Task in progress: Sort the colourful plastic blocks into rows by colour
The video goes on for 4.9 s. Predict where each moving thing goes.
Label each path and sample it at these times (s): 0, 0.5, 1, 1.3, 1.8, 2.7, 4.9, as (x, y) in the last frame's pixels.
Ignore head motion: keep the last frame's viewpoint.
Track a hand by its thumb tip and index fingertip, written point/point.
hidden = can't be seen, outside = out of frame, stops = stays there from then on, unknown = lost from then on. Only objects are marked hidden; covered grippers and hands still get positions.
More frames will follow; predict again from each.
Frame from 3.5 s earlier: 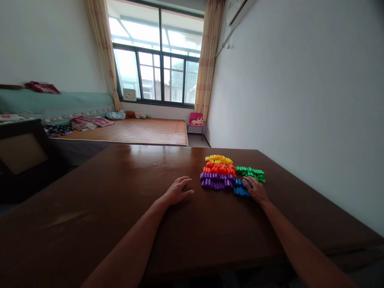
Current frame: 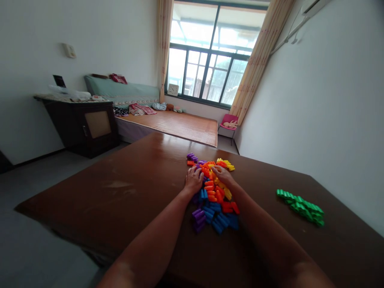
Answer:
bunch of orange blocks: (213, 189) (211, 200) (211, 200) (211, 200) hidden hidden hidden
bunch of yellow blocks: (221, 174) (210, 177) (211, 182) (211, 182) hidden hidden hidden
bunch of green blocks: (302, 207) (302, 207) (281, 196) (269, 190) (228, 184) hidden hidden
pile of mixed-colour blocks: hidden hidden hidden hidden (216, 190) (198, 174) (186, 180)
right hand: (212, 167)/(212, 168) (216, 161)/(210, 160) unknown

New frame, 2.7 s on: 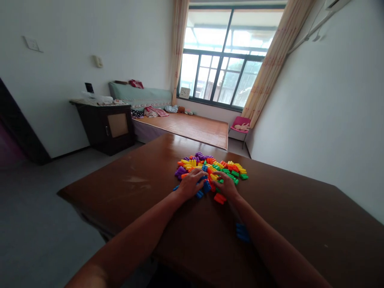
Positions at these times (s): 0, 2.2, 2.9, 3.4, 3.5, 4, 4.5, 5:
pile of mixed-colour blocks: (209, 174) (197, 179) (220, 195) (216, 188) (216, 189) (217, 192) (216, 196) (217, 197)
left hand: (203, 180)/(209, 175) (182, 166)/(181, 162) (227, 182)/(232, 175) (185, 147)/(182, 144) (190, 150)/(188, 148) (207, 172)/(208, 169) (200, 146)/(198, 144) (203, 159)/(203, 157)
right hand: (212, 180)/(212, 174) (211, 161)/(210, 161) (246, 175)/(237, 177) (246, 174)/(237, 177) (245, 174)/(237, 177) stops

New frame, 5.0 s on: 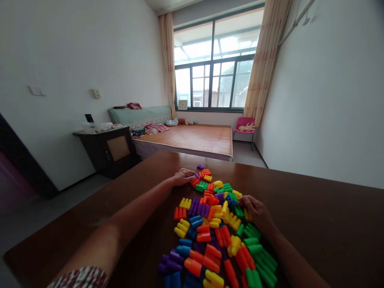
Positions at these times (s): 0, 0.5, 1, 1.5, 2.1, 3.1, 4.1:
pile of mixed-colour blocks: (215, 232) (214, 233) (215, 236) (222, 246) (216, 244) (210, 213) (207, 207)
left hand: (195, 178)/(196, 175) (209, 163)/(209, 160) (218, 179)/(215, 184) outside outside (182, 287)/(192, 236) outside/(238, 273)
right hand: (245, 198)/(239, 202) (245, 198)/(240, 202) (245, 197)/(240, 202) (253, 195)/(245, 197) outside/(266, 280) (256, 246)/(256, 211) (258, 214)/(255, 206)

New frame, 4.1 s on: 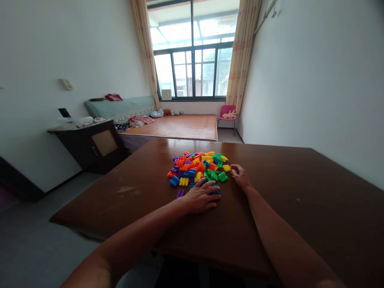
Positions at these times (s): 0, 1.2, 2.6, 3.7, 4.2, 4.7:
pile of mixed-colour blocks: (199, 170) (196, 171) (193, 171) stops
left hand: (214, 203)/(220, 196) (188, 166)/(188, 161) (218, 190)/(220, 188) (215, 187)/(216, 188) (202, 170)/(206, 165) (165, 162)/(169, 164)
right hand: (232, 170)/(230, 166) (221, 175)/(219, 167) (225, 157)/(224, 156) (217, 177)/(219, 168) (224, 176)/(222, 172) (220, 177)/(217, 172)

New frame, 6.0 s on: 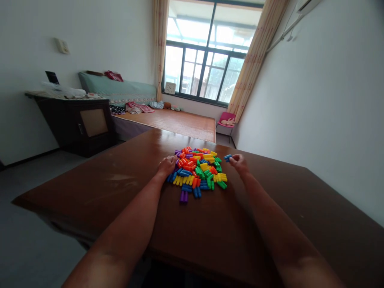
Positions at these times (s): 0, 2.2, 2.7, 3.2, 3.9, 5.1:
blue plastic block: (228, 158) (254, 158) stops
blue plastic block: hidden (203, 163) (204, 162) (234, 164) (261, 162) (255, 160)
right hand: (229, 159)/(230, 158) (229, 157)/(226, 156) (208, 165)/(205, 161) (238, 160)/(239, 162) (255, 162)/(261, 161) (207, 164)/(204, 163)

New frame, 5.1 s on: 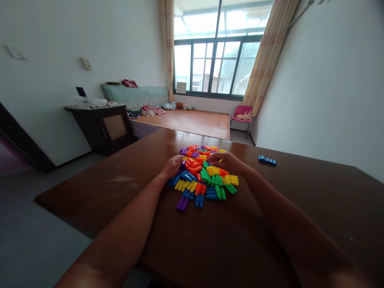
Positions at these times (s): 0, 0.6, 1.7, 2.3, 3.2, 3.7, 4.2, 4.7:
blue plastic block: hidden (227, 149) hidden hidden hidden (270, 163) stops
blue plastic block: (188, 176) (188, 176) (188, 176) (188, 176) (188, 176) (188, 176) (189, 176) (229, 148)
right hand: (211, 165)/(208, 162) (230, 153)/(226, 150) (254, 164)/(248, 158) (267, 160)/(261, 156) (256, 160)/(252, 158) (191, 194)/(187, 189) (193, 180)/(185, 174) (230, 154)/(228, 147)

